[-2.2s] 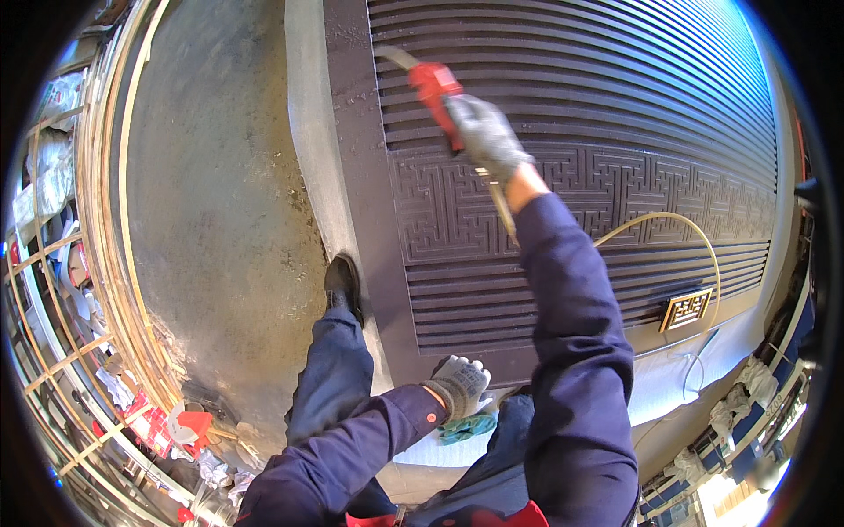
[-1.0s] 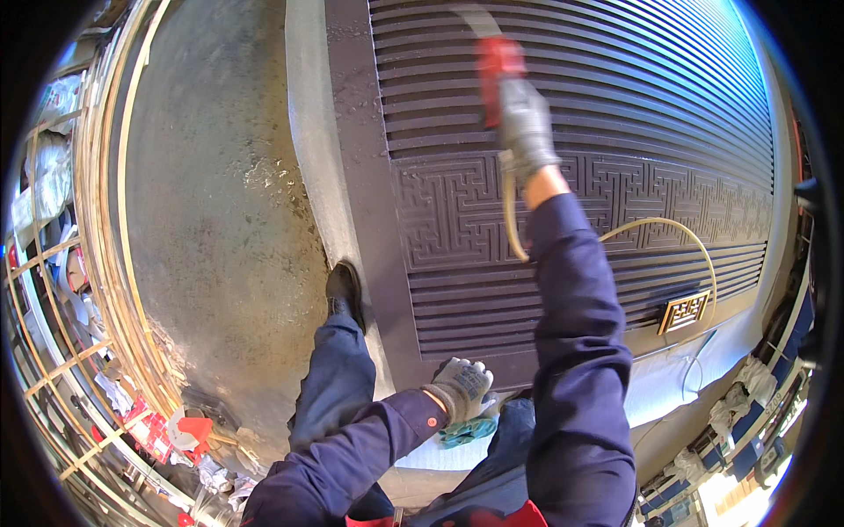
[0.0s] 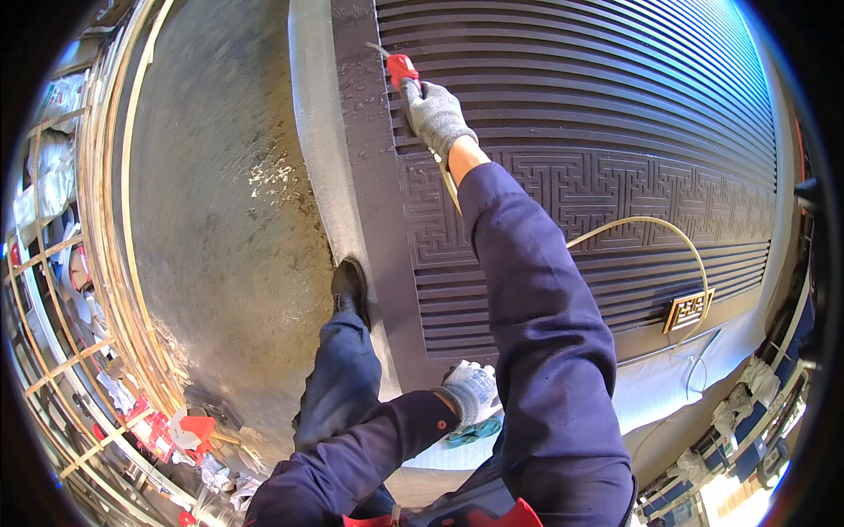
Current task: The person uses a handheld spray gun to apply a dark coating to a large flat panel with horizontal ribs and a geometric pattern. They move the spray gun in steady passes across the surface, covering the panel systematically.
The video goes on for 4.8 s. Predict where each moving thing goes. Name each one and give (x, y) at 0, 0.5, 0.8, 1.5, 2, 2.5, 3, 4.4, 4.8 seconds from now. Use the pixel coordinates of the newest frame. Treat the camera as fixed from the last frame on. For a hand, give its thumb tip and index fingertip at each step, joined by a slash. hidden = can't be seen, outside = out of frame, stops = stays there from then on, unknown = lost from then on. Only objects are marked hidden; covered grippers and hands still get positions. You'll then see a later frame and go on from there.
red spray gun with metal nozzle and hose: (402, 72) (484, 134) (413, 149) (430, 226) (463, 252) (501, 227) (431, 220) (486, 65) (469, 120)
left hand: (495, 411)/(481, 393) (503, 400)/(490, 383) (494, 405)/(484, 395) (496, 410)/(498, 396) (482, 425)/(471, 411) (482, 427)/(467, 412) (483, 424)/(475, 411) (499, 419)/(485, 405) (498, 421)/(485, 408)
right hand: (415, 75)/(423, 97) (491, 143)/(484, 155) (430, 159)/(424, 175) (446, 234)/(436, 246) (472, 269)/(465, 273) (506, 240)/(494, 252) (449, 231)/(446, 236) (492, 73)/(489, 93) (474, 128)/(477, 141)

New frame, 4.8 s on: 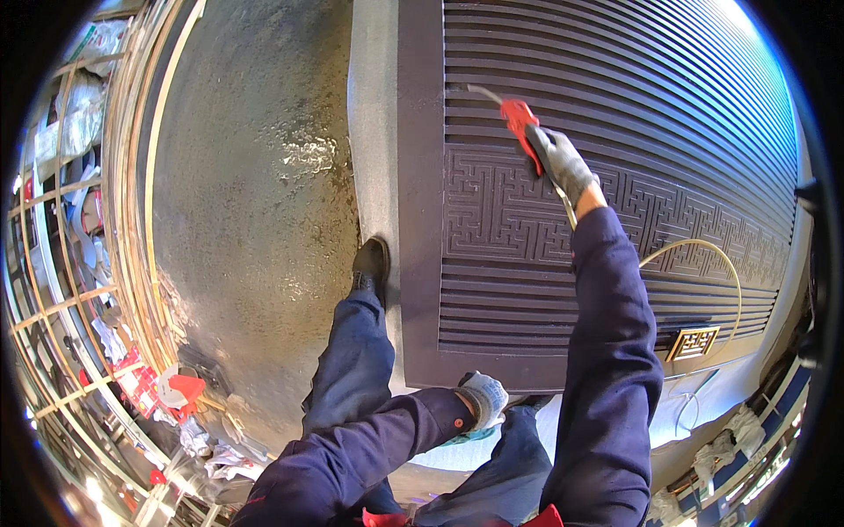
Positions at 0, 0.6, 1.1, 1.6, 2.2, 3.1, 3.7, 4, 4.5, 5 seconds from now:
red spray gun with metal nozzle and hose: (520, 121) (437, 82) (426, 105) (497, 291) (514, 314) (535, 357) (621, 429) hidden hidden (690, 455)
left hand: (503, 420)/(491, 406) (507, 413)/(495, 397) (497, 421)/(484, 409) (479, 447)/(476, 435) (472, 447)/(467, 435) (446, 446)/(433, 433) (422, 430)/(421, 411) (385, 484)/(380, 442) (343, 431)/(340, 418) (355, 455)/(355, 445)
right hand: (524, 129)/(524, 143) (439, 97)/(460, 106) (427, 133)/(444, 137) (507, 302)/(495, 308) (522, 324)/(501, 326) (530, 375)/(524, 377) (616, 447)/(602, 431) unknown

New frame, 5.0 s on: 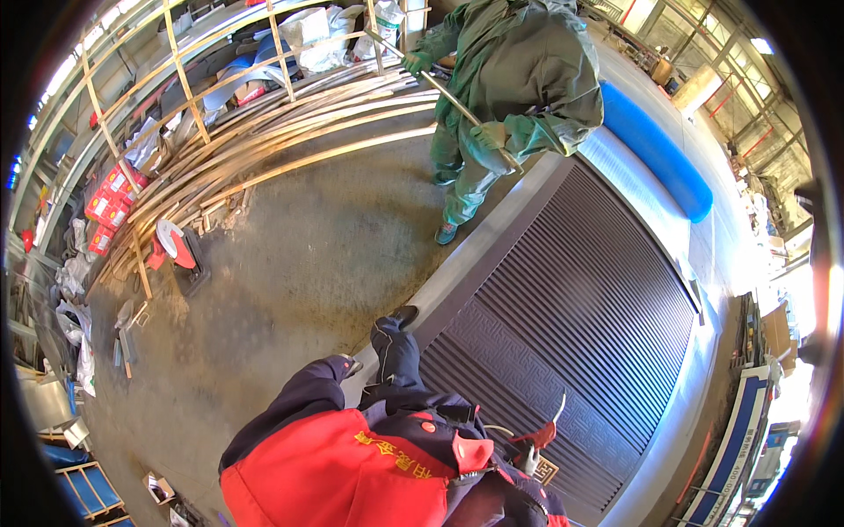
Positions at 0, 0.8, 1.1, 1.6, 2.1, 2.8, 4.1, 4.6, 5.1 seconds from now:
red spray gun with metal nozzle and hose: (541, 436) (530, 424) (528, 423) (524, 427) (519, 429) (517, 427) (524, 419) stops
left hand: (363, 367)/(351, 371) (371, 371)/(360, 376) (371, 371)/(361, 373) (374, 364)/(363, 366) (371, 368)/(360, 370) (370, 364)/(359, 366) (372, 362)/(360, 366) (310, 210)/(288, 192) (255, 146)/(230, 131)
right hand: (531, 443)/(526, 440) (520, 415)/(514, 416) (517, 414)/(511, 415) (515, 423)/(509, 423) (512, 433)/(506, 434) (511, 430)/(504, 431) (518, 423)/(513, 422) (515, 415)/(508, 415) (514, 404)/(507, 405)

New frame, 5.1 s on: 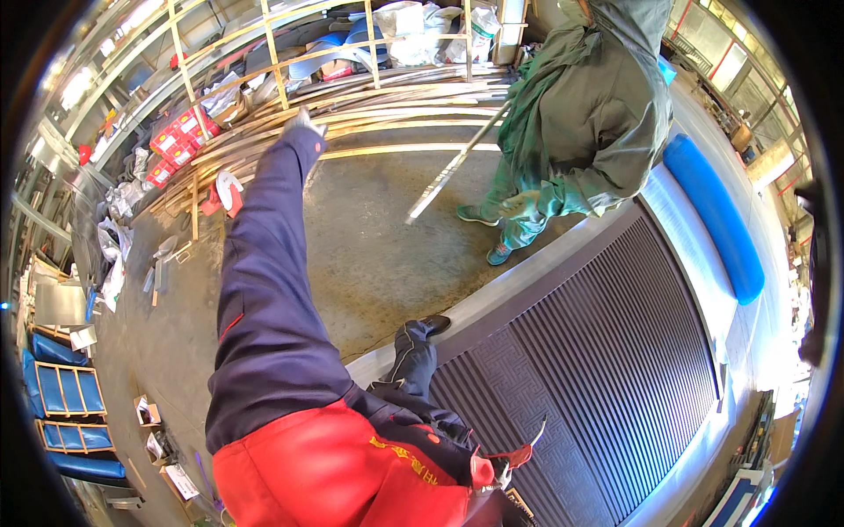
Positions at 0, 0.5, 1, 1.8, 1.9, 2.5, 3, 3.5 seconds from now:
red spray gun with metal nozzle and hose: (518, 457) (519, 452) (519, 433) (568, 439) (569, 437) (560, 443) (567, 442) (574, 432)
left hand: (326, 127)/(304, 107) (354, 366)/(351, 366) (403, 338)/(391, 336) (509, 443)/(511, 436) (510, 444)/(513, 441) (505, 447)/(504, 449) (509, 449)/(511, 449) (513, 445)/(513, 444)
right hand: (511, 442)/(505, 441) (512, 440)/(506, 437) (509, 439)/(508, 435) (575, 439)/(565, 427) (575, 438)/(564, 426) (557, 447)/(546, 435) (558, 449)/(547, 437) (561, 433)/(548, 423)

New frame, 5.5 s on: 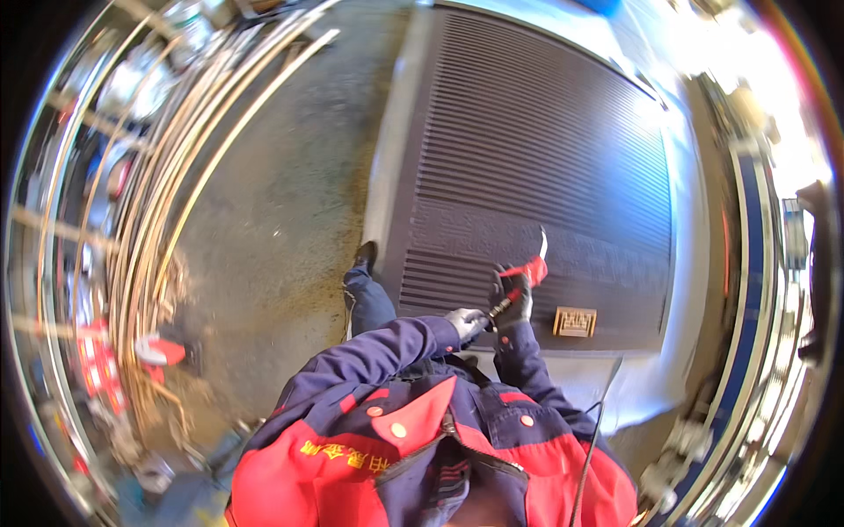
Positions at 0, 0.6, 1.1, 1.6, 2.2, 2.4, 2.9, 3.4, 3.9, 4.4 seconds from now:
red spray gun with metal nozzle and hose: (530, 273) (553, 262) (537, 201) (485, 175) (467, 166) (545, 188) (475, 165) (513, 157) (457, 151) (465, 144)
left hand: (487, 324)/(486, 331) (366, 310)/(358, 289) (362, 302)/(358, 287) (364, 293)/(360, 279) (362, 289)/(359, 276) stops
right hand: (522, 274)/(511, 267) (553, 259)/(539, 263) (531, 200)/(518, 208) (484, 176)/(479, 190) (471, 168)/(465, 179) (541, 183)/(529, 189) (474, 165)/(470, 178) (505, 158)/(496, 166) (456, 152)/(453, 165) (459, 146)/(454, 157)

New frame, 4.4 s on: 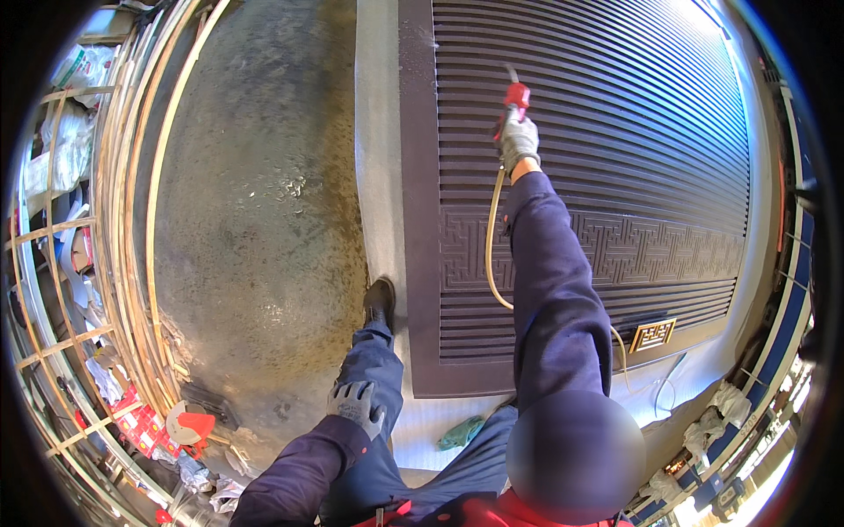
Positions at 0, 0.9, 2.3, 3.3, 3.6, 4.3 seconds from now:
red spray gun with metal nozzle and hose: (516, 100) (487, 141) (477, 240) (501, 301) (528, 304) (537, 332)
left hand: (381, 409)/(373, 385) (383, 410)/(374, 384) (389, 416)/(381, 392) (391, 420)/(384, 396) (394, 412)/(387, 388) (396, 420)/(386, 398)
right hand: (505, 106)/(496, 126) (480, 150)/(474, 166) (500, 244)/(492, 256) (522, 305)/(512, 315) (523, 318)/(514, 322) (522, 343)/(512, 349)

